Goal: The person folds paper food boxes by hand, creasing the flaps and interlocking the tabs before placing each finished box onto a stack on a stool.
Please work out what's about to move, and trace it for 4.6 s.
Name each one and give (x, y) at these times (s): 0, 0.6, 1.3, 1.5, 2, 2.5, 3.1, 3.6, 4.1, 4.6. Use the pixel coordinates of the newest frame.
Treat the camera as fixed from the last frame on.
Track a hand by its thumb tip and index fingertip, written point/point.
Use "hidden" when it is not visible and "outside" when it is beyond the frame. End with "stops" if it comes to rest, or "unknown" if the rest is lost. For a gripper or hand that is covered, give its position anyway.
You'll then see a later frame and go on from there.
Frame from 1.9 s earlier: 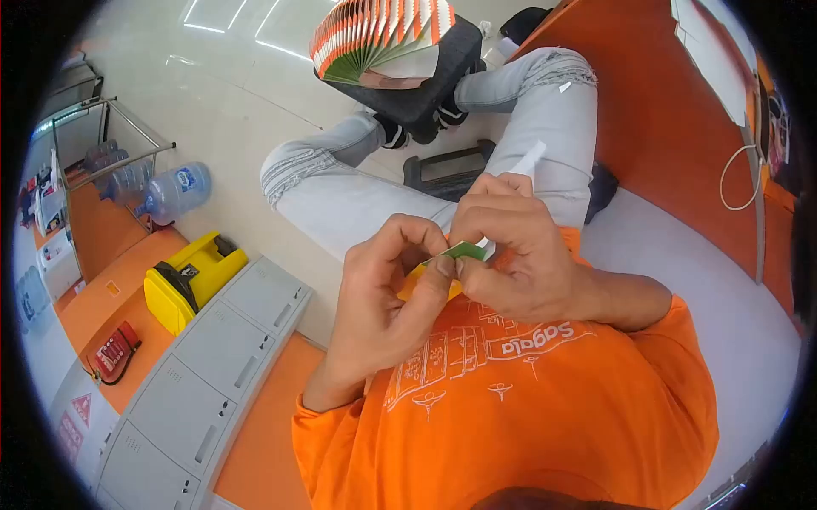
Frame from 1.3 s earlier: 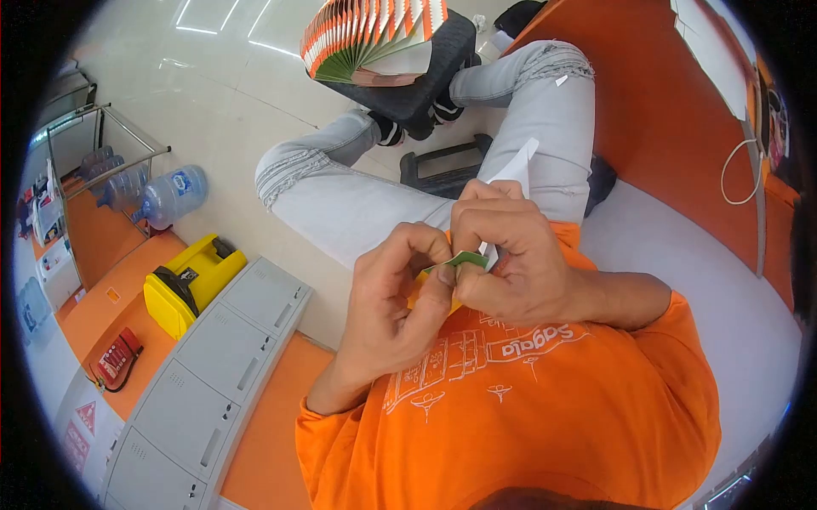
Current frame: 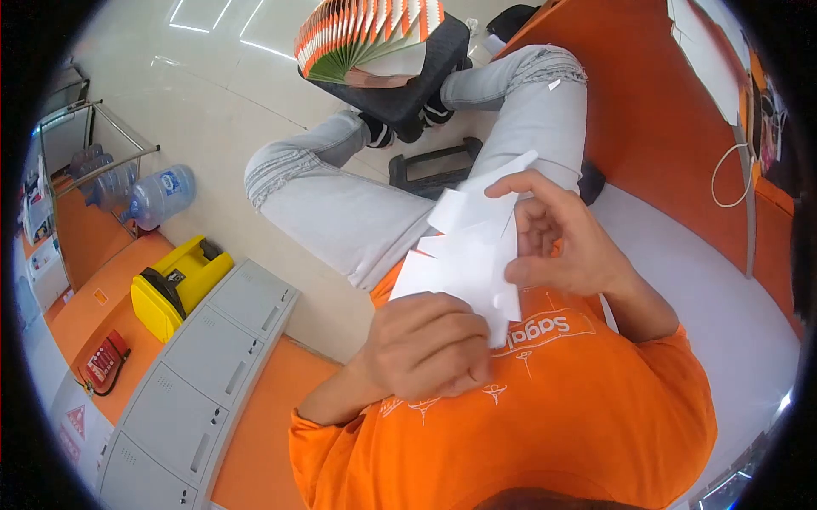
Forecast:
printed paper food box: (470, 249) (475, 242) (475, 230) (471, 226) (461, 221) (413, 212) (423, 146) (465, 242) (392, 272) (387, 259)
left hand: (471, 335)/(470, 340) (446, 278)/(442, 268) (447, 279)/(470, 257) (452, 280)/(472, 256) (455, 284)/(464, 271) (450, 303)/(448, 293) (482, 164)/(458, 200) (457, 241)/(463, 226) (454, 236)/(461, 227) (452, 230)/(459, 217)
right hand: (504, 276)/(504, 215) (499, 293)/(494, 280) (498, 285)/(488, 264) (495, 282)/(488, 257) (487, 278)/(480, 263) (495, 261)/(510, 241) (506, 244)/(516, 243) (512, 227)/(511, 232) (507, 227)/(502, 229) (500, 240)/(499, 236)

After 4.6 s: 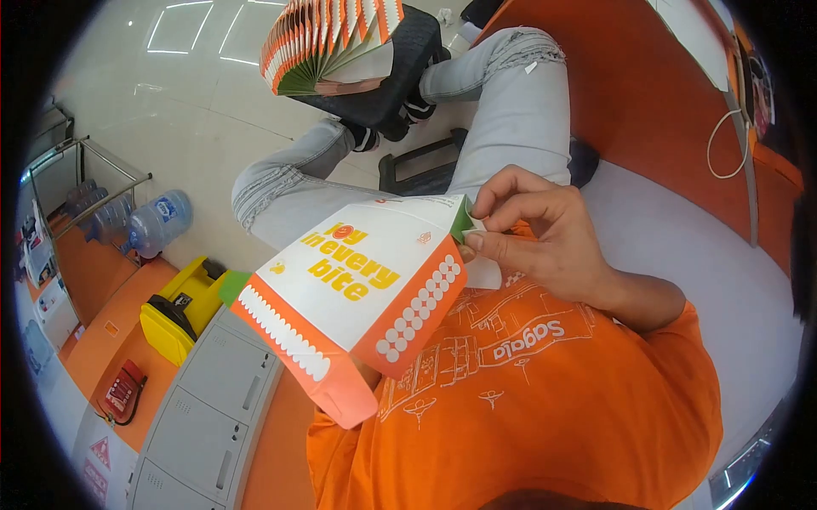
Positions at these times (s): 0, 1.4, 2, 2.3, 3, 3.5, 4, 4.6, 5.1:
printed paper food box: (368, 274) (351, 265) (457, 169) (414, 222) (429, 300) (440, 277) (433, 309) (434, 310) (425, 315)
left hand: (432, 236)/(439, 221) (428, 222)/(430, 199) (409, 261)/(398, 212) (435, 296)/(415, 266) (404, 305)/(400, 293) (409, 290)/(403, 280) (409, 303)/(407, 291) (416, 318)/(413, 308) (417, 327)/(409, 313)
right hand: (478, 245)/(476, 241) (457, 230)/(450, 213) (451, 157)/(438, 147) (443, 252)/(431, 243) (496, 290)/(480, 284) (484, 296)/(482, 288) (450, 308)/(453, 281) (444, 313)/(453, 301) (445, 310)/(449, 305)

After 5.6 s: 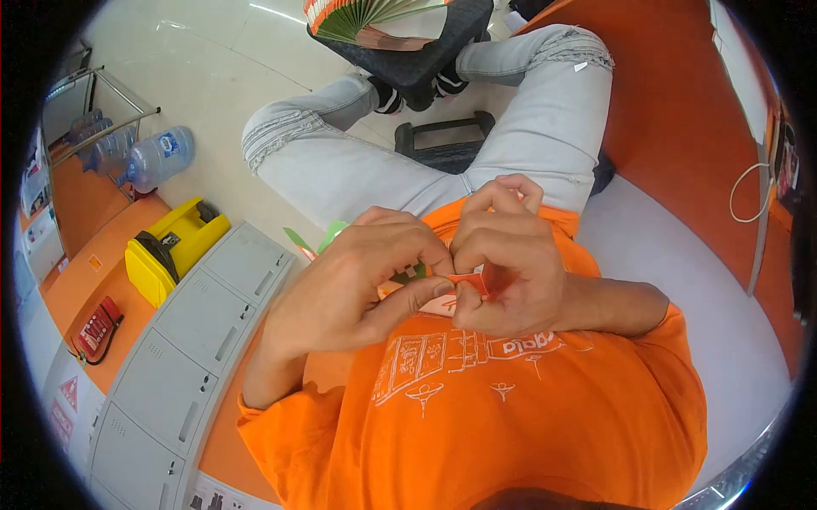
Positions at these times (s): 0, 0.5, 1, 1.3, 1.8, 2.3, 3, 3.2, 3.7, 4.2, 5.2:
printed paper food box: (449, 286) (450, 286) (448, 281) (447, 277) (445, 277) (446, 271) (445, 269) (445, 270) (448, 267) (443, 270) (440, 272)
left hand: (443, 294)/(437, 278) (444, 296)/(437, 281) (448, 290)/(441, 276) (440, 282)/(437, 267) (437, 290)/(432, 275) (443, 286)/(441, 272) (444, 281)/(439, 270) (445, 280)/(440, 268) (444, 280)/(439, 271) (429, 268)/(430, 260) (420, 278)/(423, 265)
right hand: (463, 283)/(477, 279) (471, 287)/(475, 279) (465, 279)/(482, 278) (464, 274)/(477, 270) (461, 276)/(470, 273) (462, 275)/(474, 273) (461, 268)/(475, 268) (459, 269)/(471, 267) (463, 270)/(473, 266) (468, 269)/(473, 258) (455, 271)/(461, 259)

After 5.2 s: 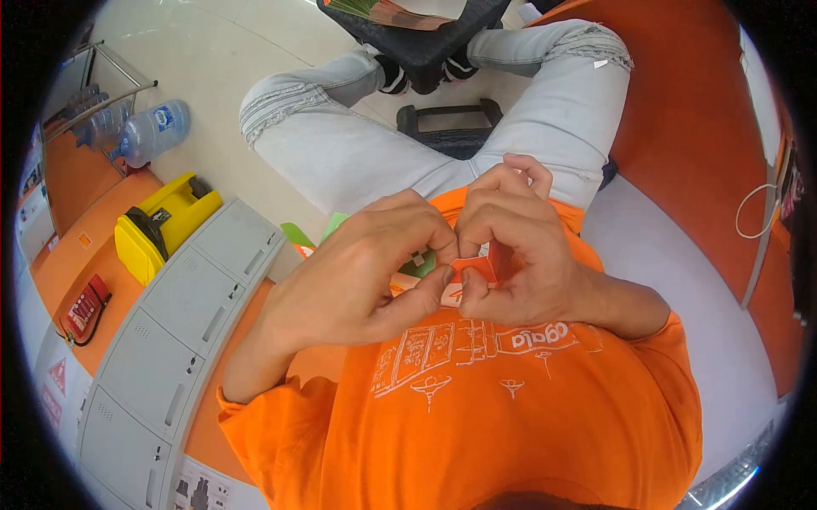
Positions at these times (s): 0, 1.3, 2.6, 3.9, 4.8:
printed paper food box: (457, 274) (488, 246) (537, 203) (535, 204) (541, 205)
left hand: (435, 280)/(440, 266) (444, 254)/(447, 234) (525, 215)/(531, 204) (516, 207)/(510, 194) (525, 214)/(537, 205)
right hand: (471, 272)/(482, 262) (532, 274)/(526, 266) (548, 217)/(551, 209) (566, 215)/(555, 211) (552, 219)/(552, 211)

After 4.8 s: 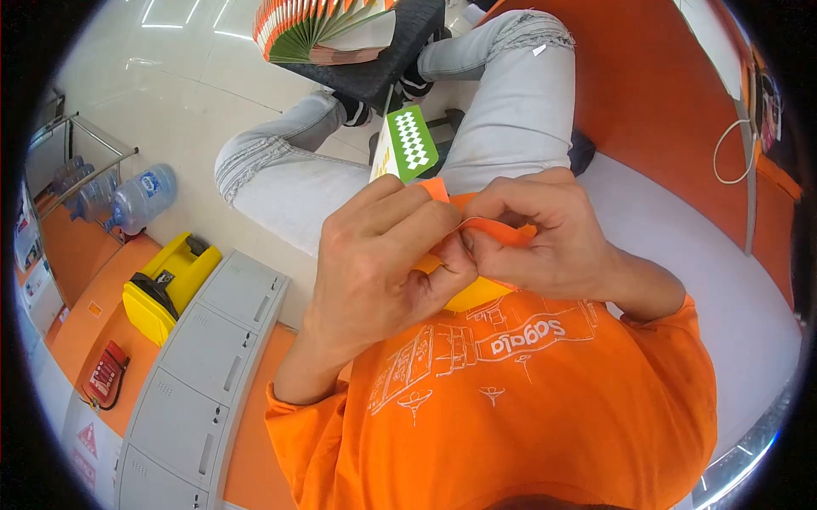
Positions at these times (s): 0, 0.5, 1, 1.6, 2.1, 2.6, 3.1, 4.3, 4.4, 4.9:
printed paper food box: (457, 227) (457, 228) (453, 232) (458, 245) (459, 255) (463, 252) (458, 243) (471, 205) (474, 206) (496, 206)
left hand: (446, 238)/(448, 230) (437, 235)/(436, 232) (418, 230)/(425, 219) (439, 253)/(436, 238) (450, 268)/(436, 256) (450, 267)/(438, 251) (449, 266)/(433, 246) (456, 206)/(474, 169) (455, 203)/(476, 174) (458, 205)/(486, 176)
right hand: (471, 238)/(470, 229) (464, 240)/(470, 234) (470, 232)/(470, 220) (478, 259)/(479, 240) (478, 273)/(484, 253) (476, 268)/(481, 251) (476, 255)/(484, 242) (535, 235)/(530, 221) (536, 226)/(535, 215) (543, 226)/(543, 226)

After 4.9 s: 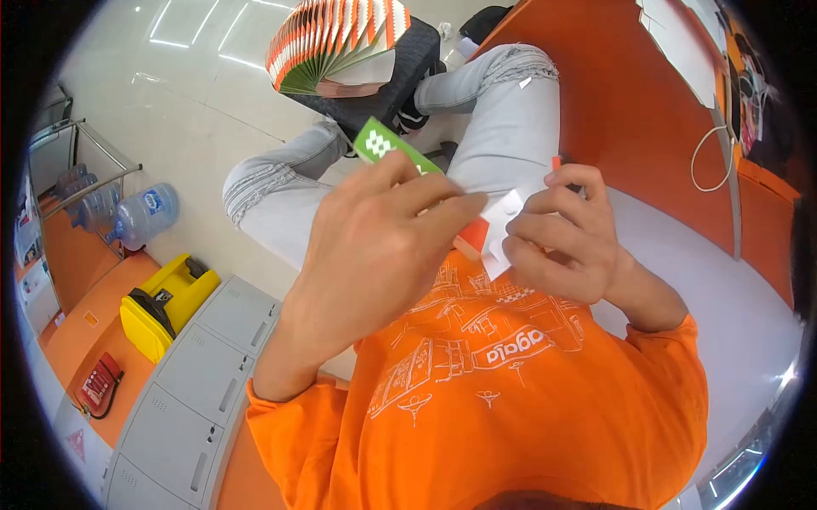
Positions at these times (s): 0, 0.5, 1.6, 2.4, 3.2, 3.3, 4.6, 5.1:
printed paper food box: (477, 232) (478, 234) (440, 290) (415, 292) (418, 274) (419, 270) (427, 213) (415, 216)
left hand: (444, 231)/(468, 206) (436, 260)/(428, 252) (451, 306)/(465, 305) (449, 280)/(451, 279) (439, 250)/(443, 237) (423, 242)/(430, 228) (433, 221)/(435, 208) (430, 216)/(437, 196)
right hand: (521, 248)/(519, 247) (514, 266)/(515, 274) (500, 315)/(510, 311) (482, 276)/(480, 266) (451, 272)/(454, 259) (448, 271)/(457, 260) (460, 213)/(463, 205) (461, 220)/(458, 207)

